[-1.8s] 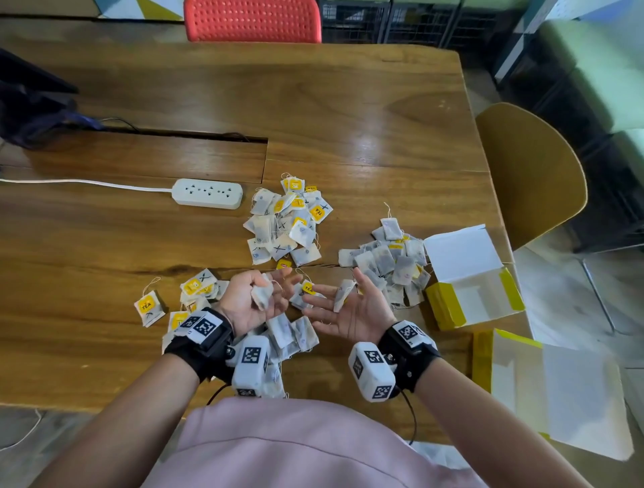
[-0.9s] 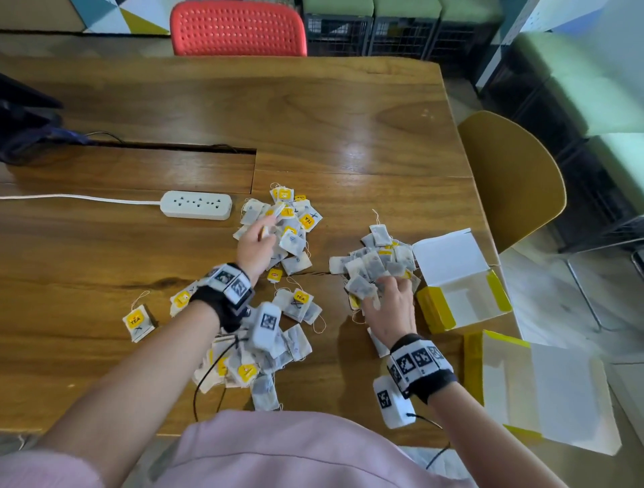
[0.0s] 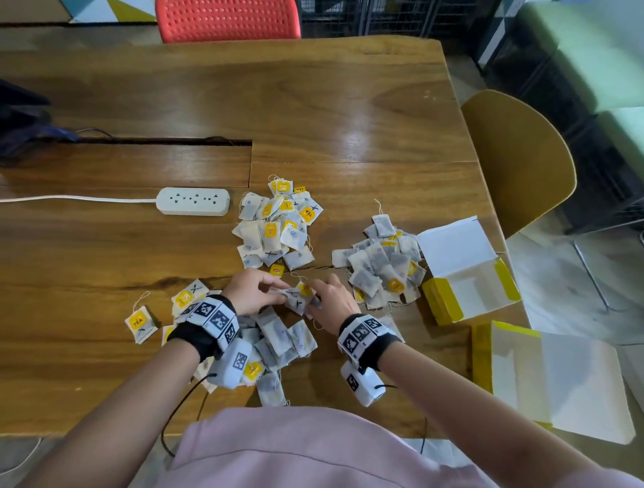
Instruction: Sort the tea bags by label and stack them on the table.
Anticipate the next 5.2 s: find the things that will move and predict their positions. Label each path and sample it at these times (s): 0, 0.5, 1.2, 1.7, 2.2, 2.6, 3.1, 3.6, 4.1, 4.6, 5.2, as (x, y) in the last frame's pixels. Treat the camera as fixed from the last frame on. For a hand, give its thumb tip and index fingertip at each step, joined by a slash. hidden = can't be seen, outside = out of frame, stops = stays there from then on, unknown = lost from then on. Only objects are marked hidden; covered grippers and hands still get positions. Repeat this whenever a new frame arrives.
X-marked tea bag with yellow tag: (304, 293) (298, 304) (303, 296) (296, 295) (300, 285) (271, 236) stops
X-marked tea bag: (293, 300) (279, 288) (276, 314) (280, 300) (293, 299) (253, 227) hidden hidden hidden hidden hidden
white tea bag with string: (316, 307) (316, 307) (316, 307) (316, 307) (316, 307) (309, 295) (287, 221) (291, 242) hidden hidden hidden
bunch of tea bags with yellow tags: hidden hidden hidden hidden hidden (302, 338) (302, 338) (277, 333) (311, 323) (287, 343) (307, 330)
left hand: (287, 297)/(290, 287) (271, 281)/(274, 295) (277, 311)/(275, 297) (292, 283)/(294, 285) (301, 283)/(299, 278) (259, 231)/(251, 219) (189, 326)/(191, 313) (168, 357)/(167, 342) (151, 352)/(158, 337) (150, 354)/(156, 342) (150, 357)/(156, 346)
right hand: (308, 304)/(306, 283) (305, 308)/(306, 282) (313, 289)/(313, 291) (302, 284)/(303, 286) (298, 290)/(305, 279) (308, 300)/(318, 287) (294, 224)/(300, 215) (267, 352)/(285, 325) (317, 312)/(305, 314) (261, 368)/(296, 326) (303, 335)/(305, 331)

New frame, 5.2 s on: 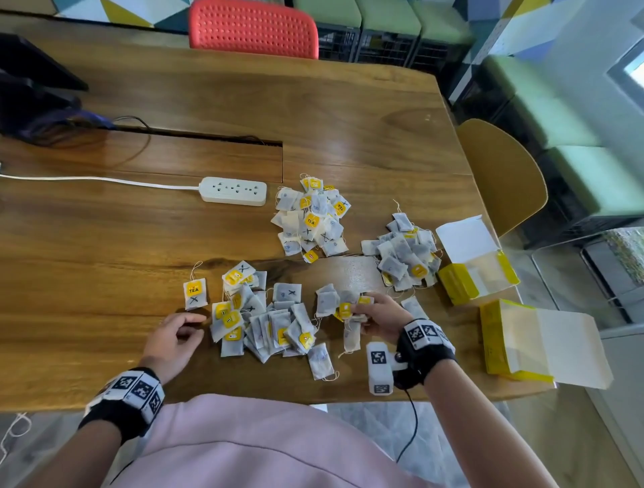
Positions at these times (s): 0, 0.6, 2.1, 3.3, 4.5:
bunch of tea bags with yellow tags: (348, 307) (383, 274) (371, 288) (377, 317) (352, 280)
left hand: (200, 333)/(206, 322) (199, 333)/(205, 322) (239, 308)/(247, 298) (329, 272)/(331, 272) (349, 277)/(348, 268)
right hand: (349, 309)/(350, 306) (388, 270)/(392, 270) (367, 264)/(344, 275) (379, 286)/(356, 294) (355, 274)/(360, 283)

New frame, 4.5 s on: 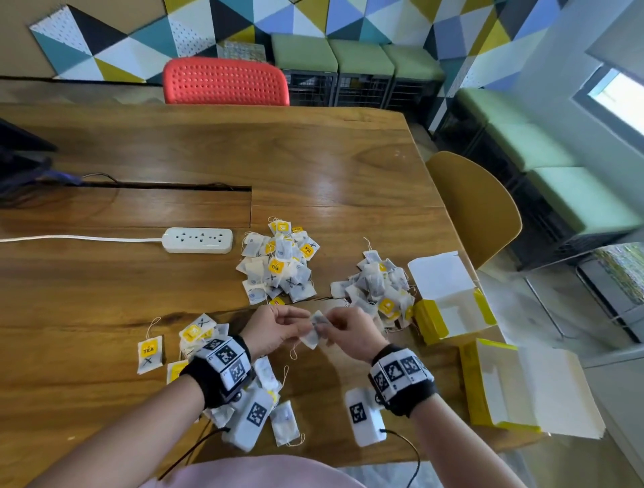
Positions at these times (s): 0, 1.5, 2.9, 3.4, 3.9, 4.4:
tea bag with yellow tag: hidden (233, 345) (197, 335) stops
small stack of tea bags: hidden (269, 373) (258, 363) (258, 370) (264, 375) (269, 375)
left hand: (308, 328)/(309, 317) (234, 355)/(236, 335) (210, 313)/(227, 327) (224, 329)/(235, 331) (217, 327)/(220, 334) (209, 327)/(239, 327)
right hand: (315, 324)/(322, 332) (267, 345)/(276, 353) (257, 348)/(257, 345) (245, 356)/(255, 348) (251, 353)/(256, 347) (258, 355)/(262, 348)

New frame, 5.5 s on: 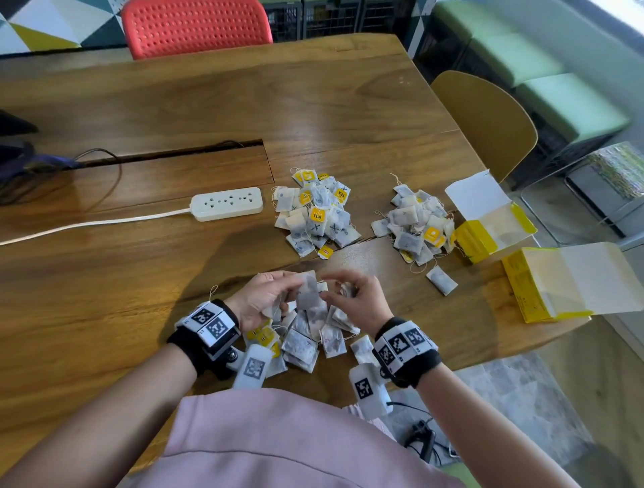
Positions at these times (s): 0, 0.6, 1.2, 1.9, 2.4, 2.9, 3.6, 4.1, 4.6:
tea bag with yellow tag: (306, 290) (322, 309) (346, 305) (433, 205) hidden hidden hidden hidden hidden
small stack of tea bags: (343, 313) (380, 298) (425, 255) (422, 248) (422, 248) hidden hidden hidden hidden
white tea bag with yellow tag: hidden hidden hidden hidden hidden hidden (345, 300) (331, 286) (321, 293)
left hand: (303, 280)/(305, 281) (344, 280)/(345, 287) (354, 294)/(358, 292) (434, 210)/(429, 221) (356, 328)/(368, 296) (348, 289)/(346, 285) (355, 296)/(364, 296) (333, 281)/(345, 283) (323, 289)/(331, 290)
right hand: (322, 294)/(320, 280) (382, 301)/(378, 280) (426, 256)/(427, 249) (450, 281)/(450, 273) (404, 303)/(404, 300) (403, 308)/(403, 301) (371, 289)/(371, 281) (370, 294)/(369, 282) (355, 300)/(352, 286)

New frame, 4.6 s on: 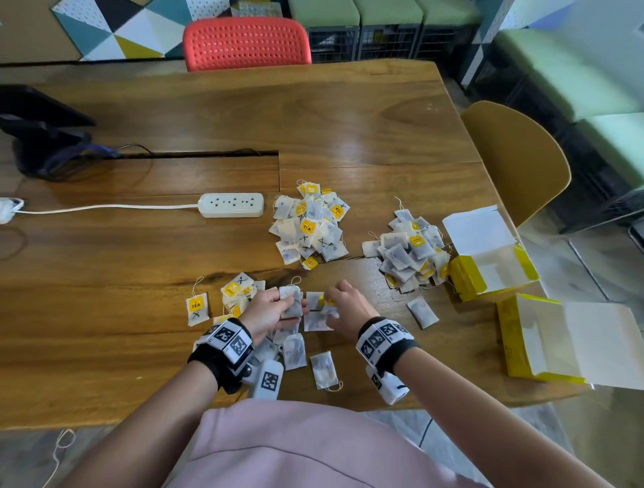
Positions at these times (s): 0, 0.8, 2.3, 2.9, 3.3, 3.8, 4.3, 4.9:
white tea bag with yellow tag: (290, 301) (312, 295) (322, 304) (300, 285) (290, 286) (311, 293) (378, 299) (378, 283)
plain white tea bag: (317, 321) (317, 321) (317, 321) (325, 318) (330, 325) (328, 297) (401, 309) (400, 289)
left hand: (292, 298)/(301, 299) (325, 291)/(329, 294) (328, 311)/(330, 292) (305, 276)/(321, 277) (288, 274)/(307, 276) (312, 273)/(329, 287) (376, 296)/(371, 299) (285, 294)/(294, 290)
right hand: (325, 314)/(326, 300) (337, 297)/(335, 293) (347, 313)/(349, 309) (329, 331)/(329, 309) (337, 332)/(336, 318) (334, 293)/(336, 293) (405, 315)/(406, 311) (367, 332)/(369, 332)

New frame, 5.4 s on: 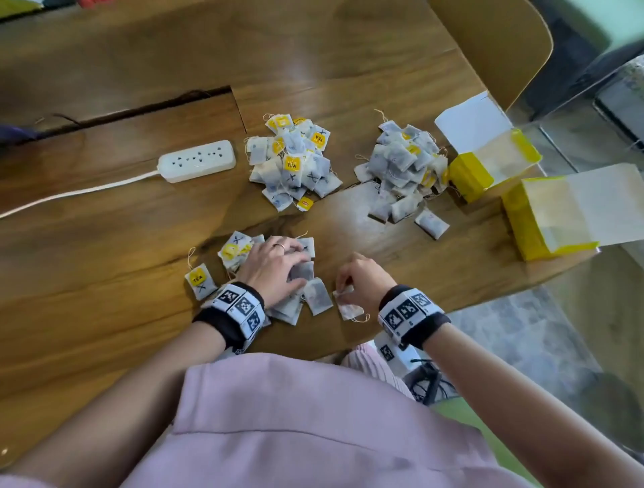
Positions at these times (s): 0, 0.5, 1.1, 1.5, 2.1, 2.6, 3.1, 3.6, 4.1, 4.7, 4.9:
white tea bag with looped string: (349, 305) (340, 283) (317, 302) (288, 310) (288, 307) (290, 282) (297, 271) (288, 279) (289, 275) (288, 259) (316, 230)
small bunch of white tea bags: (300, 272) (299, 274) (265, 258) (259, 256) (250, 253) (275, 261) (274, 259) (274, 258) (281, 254) (287, 249) (277, 250)
left hand: (307, 281)/(305, 261) (309, 269)/(311, 250) (267, 259)/(265, 241) (255, 257)/(263, 245) (247, 251)/(254, 241) (284, 267)/(283, 264) (280, 266)/(276, 261) (277, 265)/(276, 261) (262, 255)/(277, 245) (279, 262)/(283, 247) (277, 264)/(280, 250)
right hand: (339, 298)/(339, 292) (340, 278)/(342, 272) (319, 293)/(319, 281) (287, 310)/(288, 293) (286, 312)/(300, 298) (291, 293)/(285, 277) (300, 267)/(297, 268) (300, 251)/(293, 263) (297, 267)/(298, 261) (287, 263)/(288, 251) (318, 230)/(322, 225)

